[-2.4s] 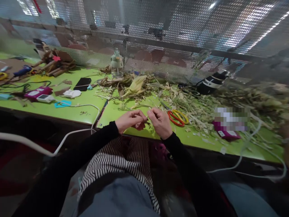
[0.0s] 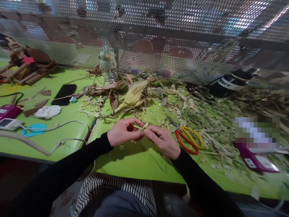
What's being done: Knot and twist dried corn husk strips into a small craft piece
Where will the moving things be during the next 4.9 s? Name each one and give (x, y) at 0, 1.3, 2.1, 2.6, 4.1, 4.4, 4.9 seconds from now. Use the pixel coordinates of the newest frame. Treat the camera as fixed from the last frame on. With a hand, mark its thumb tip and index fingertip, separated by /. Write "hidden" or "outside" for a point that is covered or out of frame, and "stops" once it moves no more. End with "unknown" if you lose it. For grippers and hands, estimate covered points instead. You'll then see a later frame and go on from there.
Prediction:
left hand: (146, 134)/(143, 128) (140, 122)/(143, 118) (144, 126)/(146, 119) (143, 127)/(142, 124) (146, 127)/(143, 123) (146, 128)/(144, 127) (143, 125)/(143, 124)
right hand: (144, 130)/(150, 140) (143, 127)/(145, 130) (146, 126)/(145, 125) (145, 129)/(144, 130) (144, 128)/(145, 138) (143, 134)/(150, 145) (148, 123)/(146, 115)

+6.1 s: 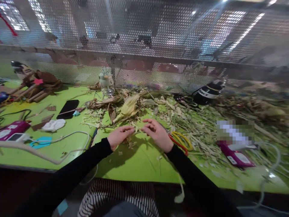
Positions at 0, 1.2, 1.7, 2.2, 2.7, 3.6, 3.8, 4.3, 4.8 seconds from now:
small knotted corn husk craft piece: (136, 130) (140, 134) (140, 147) (131, 154) (140, 157) (138, 146) (138, 147) (136, 147) (136, 147)
yellow corn husk bundle: (129, 106) (129, 106) (129, 106) (129, 106) (129, 106) (129, 106) (129, 106) (129, 106) (124, 99)
left hand: (136, 130)/(136, 132) (139, 136)/(140, 137) (136, 147)/(140, 146) (127, 153)/(128, 156) (135, 154)/(138, 154) (132, 145)/(134, 147) (133, 147)/(134, 149) (131, 119)/(130, 110) (118, 106)/(118, 102)
right hand: (143, 127)/(143, 123) (166, 113)/(167, 111) (143, 108)/(144, 107) (137, 141)/(132, 134) (131, 127)/(131, 123) (219, 76)/(217, 78) (221, 87)/(214, 90) (176, 102)/(176, 105) (158, 105)/(159, 101)

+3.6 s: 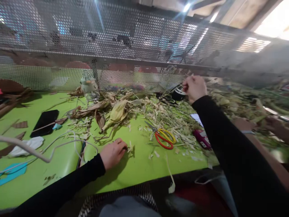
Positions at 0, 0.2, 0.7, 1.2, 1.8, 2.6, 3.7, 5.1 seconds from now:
yellow corn husk bundle: (116, 113) (116, 113) (116, 113) (110, 103) (102, 101) hidden (116, 113) (116, 113)
pale corn husk leaf: hidden hidden hidden (137, 102) (137, 102) (132, 98) (136, 111) (147, 112)
left hand: (124, 149)/(126, 150) (125, 150)/(126, 151) (120, 123)/(117, 114) (105, 111)/(104, 107) (97, 106)/(96, 104) unknown
right hand: (188, 78)/(187, 80) (190, 87)/(186, 89) (158, 101)/(158, 103) (143, 105)/(143, 101) (133, 107)/(129, 102) (133, 104)/(130, 104) (142, 109)/(140, 115) (150, 109)/(150, 110)

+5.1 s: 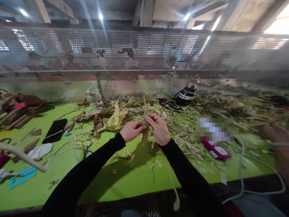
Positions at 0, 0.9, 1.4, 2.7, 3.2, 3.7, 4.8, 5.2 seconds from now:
red and yellow handled scissors: (161, 149) (161, 149) (161, 149) (161, 149) (161, 149) (161, 149) (162, 143) (170, 138)
pale corn husk leaf: (145, 119) (141, 124) (138, 124) (134, 127) (140, 123) (142, 129) (130, 119) (131, 117)
left hand: (147, 127)/(143, 131) (141, 129)/(136, 134) (140, 129)/(137, 130) (133, 129)/(130, 129) (140, 129)/(138, 130) (146, 134)/(144, 138) (137, 124)/(135, 127) (132, 121)/(130, 122)
right hand: (146, 116)/(147, 117) (144, 126)/(144, 129) (140, 133)/(142, 135) unknown

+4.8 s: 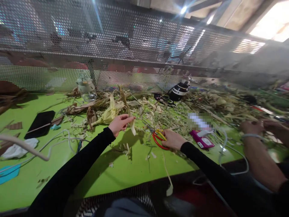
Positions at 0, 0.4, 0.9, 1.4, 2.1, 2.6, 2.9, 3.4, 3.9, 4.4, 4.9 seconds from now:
red and yellow handled scissors: (158, 136) (165, 131) (155, 130) (159, 129) (157, 132) (165, 120) (167, 118) (170, 119) (167, 118) (161, 130) (167, 132)
pale corn husk leaf: (128, 112) (128, 110) (130, 120) (129, 117) (130, 108) (136, 113) (137, 113) (137, 112) (138, 116) (138, 118) (137, 124)
left hand: (137, 118)/(134, 120) (130, 114)/(128, 115) (133, 115)/(131, 117) (130, 113)/(128, 114) (132, 115)/(129, 116) (137, 124)/(132, 125) (136, 124)/(131, 125) (135, 123)/(130, 124) (136, 126)/(131, 127) (140, 123)/(134, 126) (141, 125)/(135, 126)
right hand: (163, 142)/(163, 139) (160, 138)/(162, 130) (150, 136)/(155, 131) (153, 136)/(159, 130) (152, 136)/(159, 135) (157, 124)/(163, 121) (158, 122)/(168, 120) (161, 123)/(166, 120) (159, 119)/(168, 121) (156, 127)/(156, 122) (139, 113)/(138, 118)

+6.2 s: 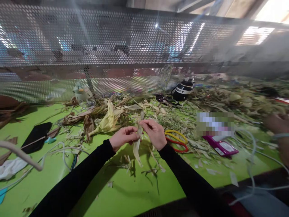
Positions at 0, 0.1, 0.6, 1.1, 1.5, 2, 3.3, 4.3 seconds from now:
red and yellow handled scissors: (174, 140) (174, 140) (168, 137) (177, 132) (171, 139) (172, 144) (173, 138) (173, 138)
pale corn husk leaf: (138, 139) (139, 139) (137, 130) (137, 124) (142, 127) (144, 134) (138, 137) (138, 138)
left hand: (143, 136)/(139, 134) (141, 132)/(138, 136) (139, 128)/(138, 132) (138, 126)/(136, 130) (144, 132)/(141, 135) (148, 136)/(143, 139) (142, 131)/(138, 135) (141, 131)/(139, 134)
right hand: (141, 123)/(140, 125) (141, 123)/(140, 125) (172, 139)/(171, 137) (173, 137)/(172, 131) (163, 144)/(164, 136) (163, 145)/(170, 146) (139, 131)/(139, 132) (139, 130)/(140, 131)

